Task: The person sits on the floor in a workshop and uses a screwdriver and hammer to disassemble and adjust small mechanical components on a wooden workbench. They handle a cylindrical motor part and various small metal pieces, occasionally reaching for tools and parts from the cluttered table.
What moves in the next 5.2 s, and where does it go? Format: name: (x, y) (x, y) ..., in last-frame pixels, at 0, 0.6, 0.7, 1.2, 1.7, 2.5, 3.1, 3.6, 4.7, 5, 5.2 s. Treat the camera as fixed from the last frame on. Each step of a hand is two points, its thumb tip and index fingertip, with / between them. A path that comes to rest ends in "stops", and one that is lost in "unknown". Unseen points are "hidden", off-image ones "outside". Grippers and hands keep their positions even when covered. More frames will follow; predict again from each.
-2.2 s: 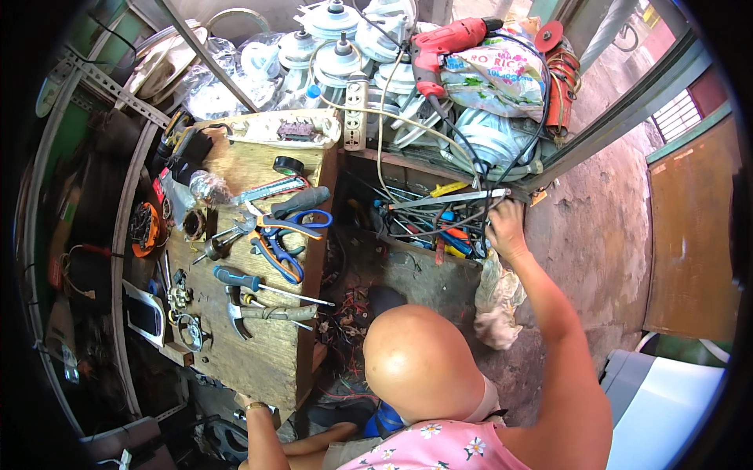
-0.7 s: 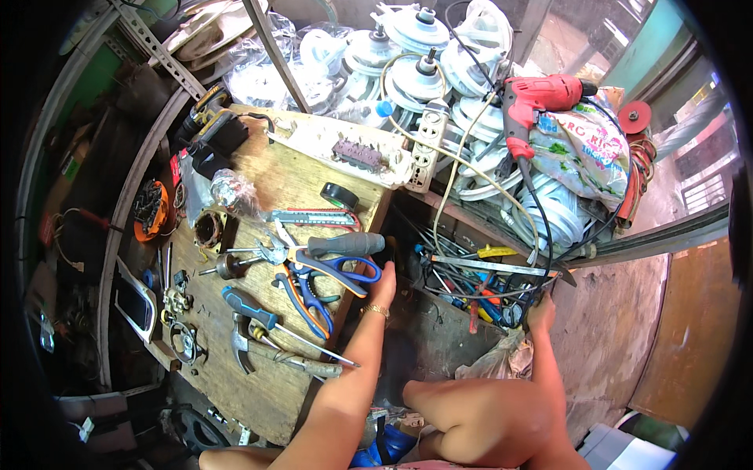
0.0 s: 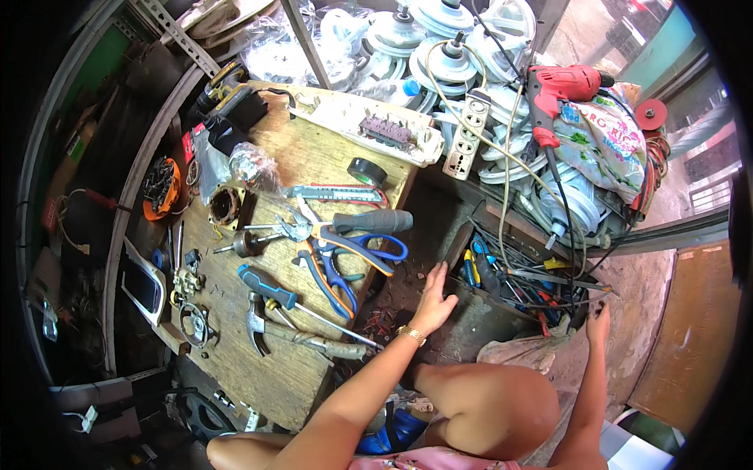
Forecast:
tool box full of hand tools: (518, 286) (512, 306) (512, 306) (512, 306) (512, 306) (512, 306) (512, 306) (512, 306) hidden hidden hidden
low wooden workbench: (285, 253) (284, 260) (285, 261) (286, 258) (275, 274) (288, 267) (291, 253) (256, 268) stops
left hand: (454, 298)/(447, 266) (382, 384)/(381, 370) (378, 390)/(377, 376) (372, 398)/(374, 389) (296, 402)/(309, 387) (264, 374)/(282, 357) (273, 373)/(287, 356) (214, 362)/(213, 353) (151, 242)/(147, 229) (156, 241)/(155, 237) (160, 239)/(161, 236)
right hand: (593, 313)/(599, 306) (385, 302)/(374, 295) (389, 297)/(379, 292) (408, 249)/(400, 236) (398, 203)/(377, 207) (389, 197)/(375, 202) (436, 232)/(433, 236) (273, 304)/(276, 282) (254, 377)/(258, 378) (247, 380)/(252, 380) (244, 380)/(250, 378)

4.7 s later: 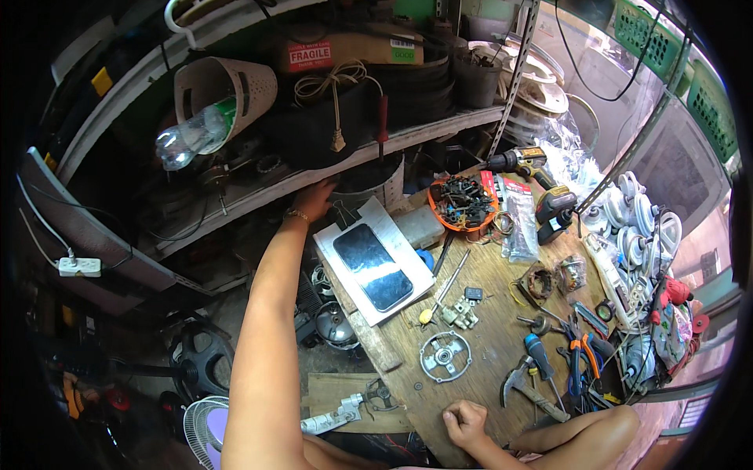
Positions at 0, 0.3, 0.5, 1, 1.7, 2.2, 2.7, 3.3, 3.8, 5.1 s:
left hand: (330, 202)/(334, 185) (329, 201)/(329, 196) (340, 206)/(341, 204) (335, 210)/(333, 203) (345, 210)/(351, 207) (337, 204)/(346, 184) (335, 174)/(327, 150) (344, 189)/(341, 163) (345, 190)/(339, 166) (336, 202)/(335, 186)

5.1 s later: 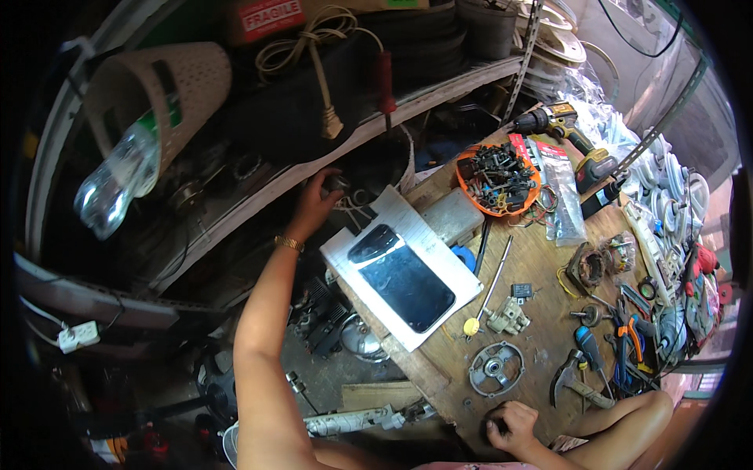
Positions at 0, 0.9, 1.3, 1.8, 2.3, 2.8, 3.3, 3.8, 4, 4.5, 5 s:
cylindrical metal rotor: (335, 186) (584, 421) (651, 357) (674, 329) (670, 356) (629, 467) outside outside outside (577, 469) outside
copper-wound stator with colored wires: (619, 254) (619, 254) (619, 254) (615, 244) (633, 402) outside outside outside stops
clear plastic bag: (620, 257) (620, 257) (620, 257) (616, 248) (633, 406) outside outside outside stops
left hand: (341, 193)/(337, 173) (571, 433)/(572, 430) (637, 365)/(637, 328) (616, 265)/(608, 218) (627, 405)/(639, 363) outside/(578, 465) outside outside outside outside outside
right hand: (489, 421)/(495, 419) (587, 439)/(578, 402) (663, 349)/(648, 352) (685, 319)/(673, 327) (682, 350)/(672, 342) unknown

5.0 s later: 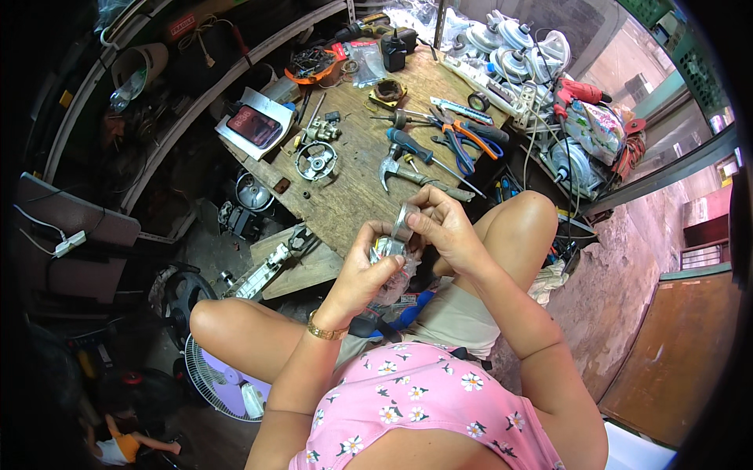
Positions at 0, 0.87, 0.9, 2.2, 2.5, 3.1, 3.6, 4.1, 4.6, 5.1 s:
cylindrical metal rotor: (406, 222) (411, 231) (411, 231) (397, 225) (389, 225) (382, 225) (384, 226) (385, 221) stops
copper-wound stator with colored wires: (388, 255) (389, 262) (388, 262) (376, 254) (372, 253) (376, 252) (378, 254) (333, 246) (354, 246) (369, 239)
clear plastic bag: (391, 270) (393, 271) (393, 271) (384, 270) (380, 275) (384, 276) (385, 276) (338, 252) (364, 248) (377, 246)
left hand: (399, 259)/(396, 234) (406, 271)/(395, 238) (406, 272)/(395, 238) (398, 264)/(389, 234) (389, 260)/(384, 235) (384, 260)/(378, 234) (385, 260)/(377, 233) (304, 233)/(341, 218) (341, 228)/(341, 215) (344, 225)/(340, 214)
right hand: (407, 216)/(408, 210) (417, 220)/(414, 211) (418, 219)/(414, 211) (397, 218)/(399, 210) (387, 214)/(392, 212) (381, 217)/(386, 214) (382, 218)/(384, 214) (381, 230)/(379, 211) (381, 228)/(393, 222) (414, 208)/(378, 198)

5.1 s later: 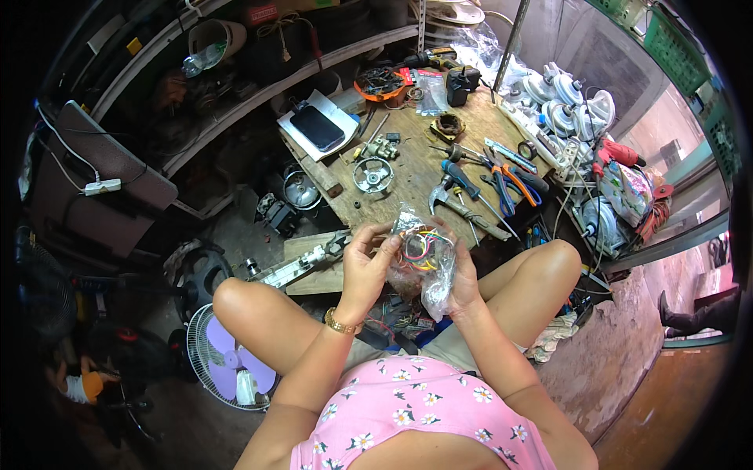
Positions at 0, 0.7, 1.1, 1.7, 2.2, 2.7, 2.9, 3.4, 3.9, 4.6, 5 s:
cylindrical metal rotor: (430, 242) (430, 242) (430, 242) (430, 242) (430, 242) (430, 242) (430, 242) (430, 242) (424, 259) (422, 277) (423, 280)
copper-wound stator with colored wires: (421, 255) (419, 304) (409, 295) (442, 275) (416, 248) (409, 273) (447, 278) (485, 259) (489, 235) (474, 242) (476, 244)
clear plastic bag: (426, 263) (418, 280) (343, 251) (250, 271) stops
left hand: (396, 238)/(394, 228) (405, 240)/(397, 243) (280, 199)/(282, 196) (273, 207)/(262, 182) (420, 262)/(416, 238) (402, 291)/(407, 263) (439, 303)/(441, 272) (431, 275)/(419, 231) (420, 265)/(433, 245) (409, 295)/(430, 253) (415, 298)/(433, 255)
right hand: (463, 236)/(430, 221) (440, 262)/(386, 265) (440, 270)/(393, 278) (472, 254)/(432, 254) (479, 238)/(460, 244) (543, 258)/(552, 236) (480, 281)/(453, 245) (491, 261)/(490, 241) (487, 246)/(500, 206) (471, 257)/(486, 204) (474, 258)/(487, 206)

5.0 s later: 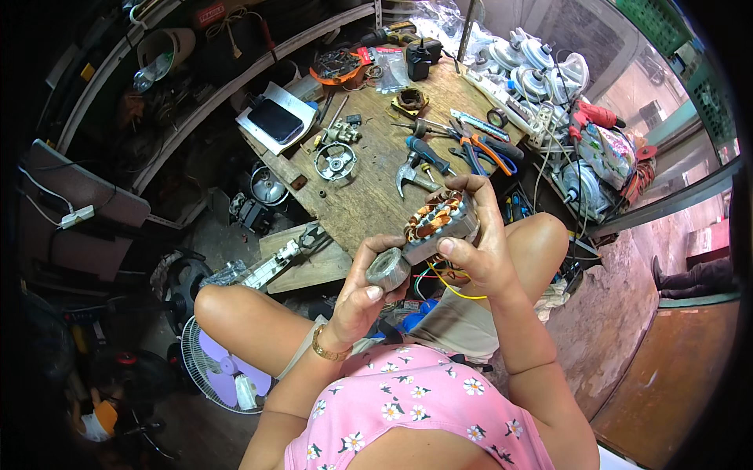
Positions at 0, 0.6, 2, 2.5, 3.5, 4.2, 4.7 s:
cylindrical metal rotor: (387, 270) (393, 277) (358, 256) (374, 281) (350, 259) (383, 224) (362, 196)
copper-wound stator with colored wires: (440, 226) (435, 231) (429, 207) (412, 234) (394, 212) (473, 76) (452, 74)
left hand: (378, 291)/(397, 241) (386, 303)/(400, 244) (343, 274)/(365, 232) (362, 306)/(373, 250) (335, 276)/(352, 235) (392, 236)/(377, 214) (375, 208)/(361, 184)
right hand: (438, 243)/(450, 182) (450, 255)/(456, 186) (388, 222)/(405, 181) (420, 260)/(427, 190) (379, 222)/(388, 184) (460, 88)/(477, 74) (450, 93)/(466, 76)

